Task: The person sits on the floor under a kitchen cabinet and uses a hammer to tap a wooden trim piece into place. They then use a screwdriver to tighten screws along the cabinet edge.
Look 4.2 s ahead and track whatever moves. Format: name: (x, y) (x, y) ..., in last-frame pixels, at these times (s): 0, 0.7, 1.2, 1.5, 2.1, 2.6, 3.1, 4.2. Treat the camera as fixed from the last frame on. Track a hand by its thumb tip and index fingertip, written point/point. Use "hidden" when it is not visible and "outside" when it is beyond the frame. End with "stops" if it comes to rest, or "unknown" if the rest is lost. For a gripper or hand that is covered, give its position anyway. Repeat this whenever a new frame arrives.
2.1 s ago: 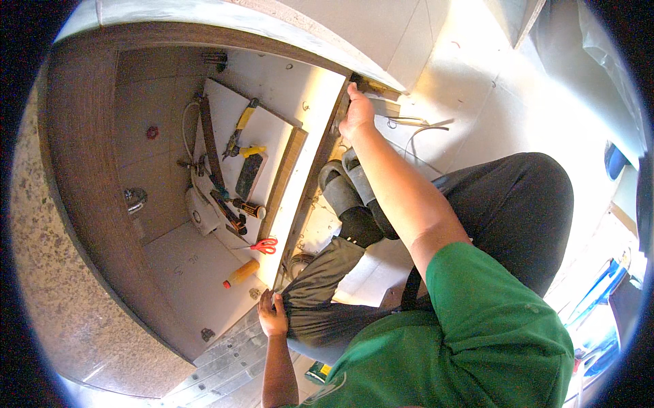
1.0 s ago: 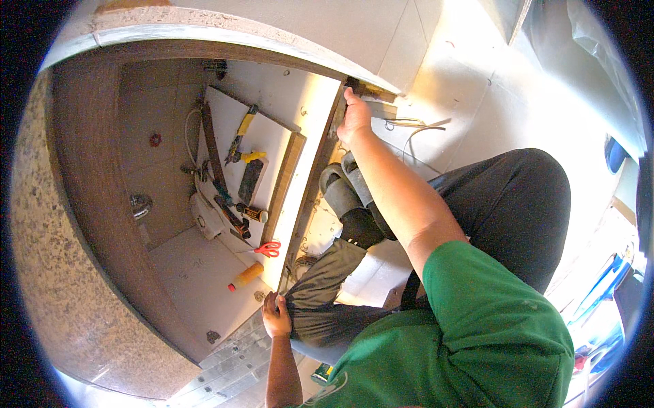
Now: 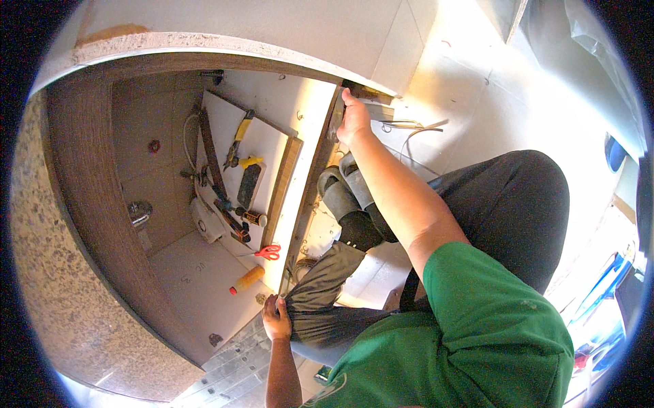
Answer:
flat dark grey scraper: (337, 114) (336, 111) (339, 112) (339, 111) (336, 108) (357, 127) (345, 118) (339, 132)
right hand: (344, 87)/(331, 89) (344, 85)/(331, 85) (346, 85)/(335, 88) (345, 86)/(334, 89) (341, 78)/(331, 78) (359, 98)/(352, 107) (341, 96)/(338, 89) (336, 119)/(332, 116)

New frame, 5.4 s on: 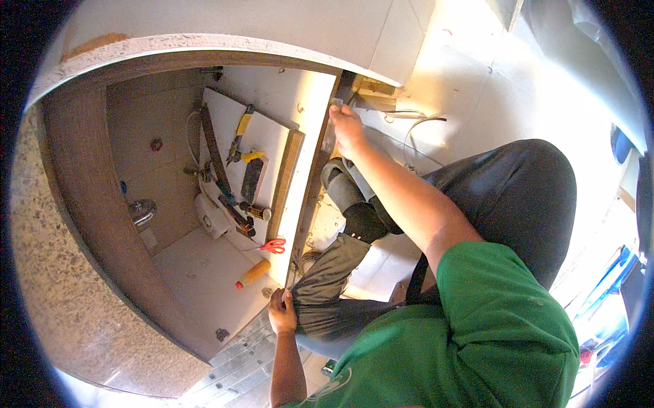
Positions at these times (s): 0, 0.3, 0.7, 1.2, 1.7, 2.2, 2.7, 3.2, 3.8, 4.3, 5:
right hand: (330, 105)/(325, 108) (332, 99)/(326, 102) (333, 98)/(327, 100) (331, 107)/(323, 106) (334, 95)/(327, 97) (337, 101)/(327, 103) (337, 95)/(324, 95) (339, 97)/(326, 96) (340, 92)/(326, 94) (342, 86)/(328, 87) (341, 82)/(328, 84)

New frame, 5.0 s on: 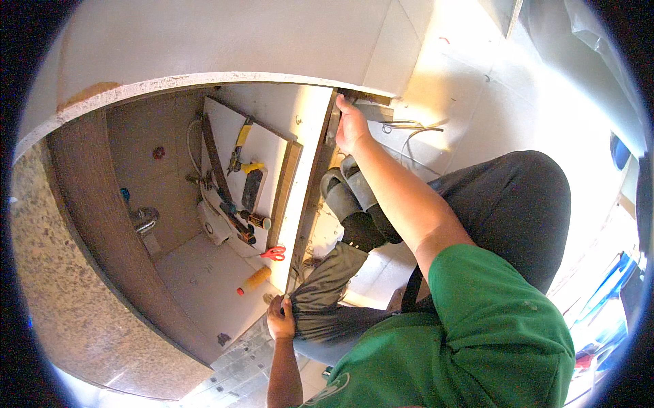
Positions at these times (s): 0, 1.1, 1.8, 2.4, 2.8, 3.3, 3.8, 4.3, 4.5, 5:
flat dark grey scraper: (334, 122) (333, 118) (345, 123) (346, 135) (350, 128) (354, 126) (357, 124) (351, 141) (355, 129) (354, 137)
right hand: (338, 93)/(326, 94) (337, 91)/(329, 93) (341, 99)/(338, 97) (335, 112)/(334, 109) (337, 111)/(337, 107) (340, 111)/(341, 110) (343, 103)/(345, 104) (337, 126)/(338, 122) (343, 109)/(344, 106) (339, 110)/(341, 117)

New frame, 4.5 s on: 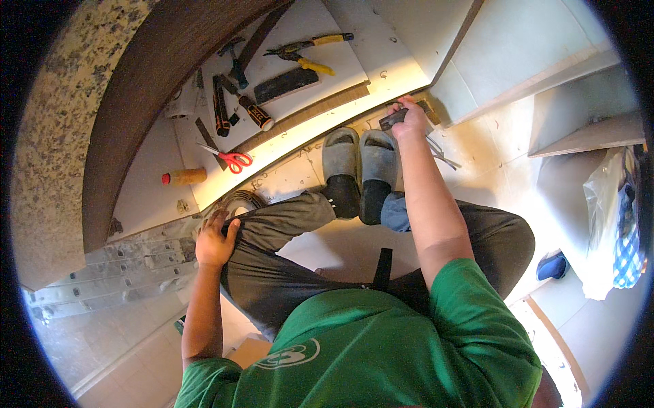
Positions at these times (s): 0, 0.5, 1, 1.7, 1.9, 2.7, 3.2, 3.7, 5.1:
flat dark grey scraper: (396, 117) (390, 122) (406, 111) (421, 117) (417, 110) (413, 107) (407, 113) (402, 111) (404, 117)
right hand: (403, 98)/(406, 97) (399, 96)/(395, 101) (416, 93)/(419, 91) (425, 95)/(423, 91) (425, 89)/(422, 88) (423, 91)/(422, 90) (417, 94)/(415, 94) (414, 94)/(412, 95) (414, 98)/(409, 94)

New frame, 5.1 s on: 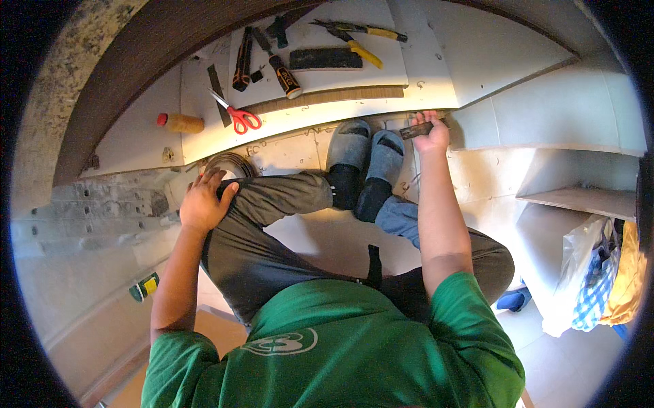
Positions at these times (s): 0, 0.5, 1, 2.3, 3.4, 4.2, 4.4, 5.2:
flat dark grey scraper: (419, 129) (386, 140) (424, 180) (442, 174) (336, 42) (318, 41) stops
red-handled scissors: (237, 114) (237, 114) (237, 114) (237, 114) (222, 110) (216, 95) (207, 108) (207, 108)
left hand: (234, 186)/(223, 173) (235, 185)/(223, 172) (240, 192)/(226, 182) (354, 207)/(347, 189) (253, 114)/(238, 117) (251, 88)/(240, 88) (260, 92)/(236, 85) (256, 105)/(257, 104)
right hand: (434, 114)/(431, 109) (389, 120)/(388, 117) (408, 176)/(409, 171) (440, 181)/(436, 180) (342, 53)/(348, 40) (345, 74)/(347, 60) (373, 148)/(374, 133) (476, 190)/(476, 200)

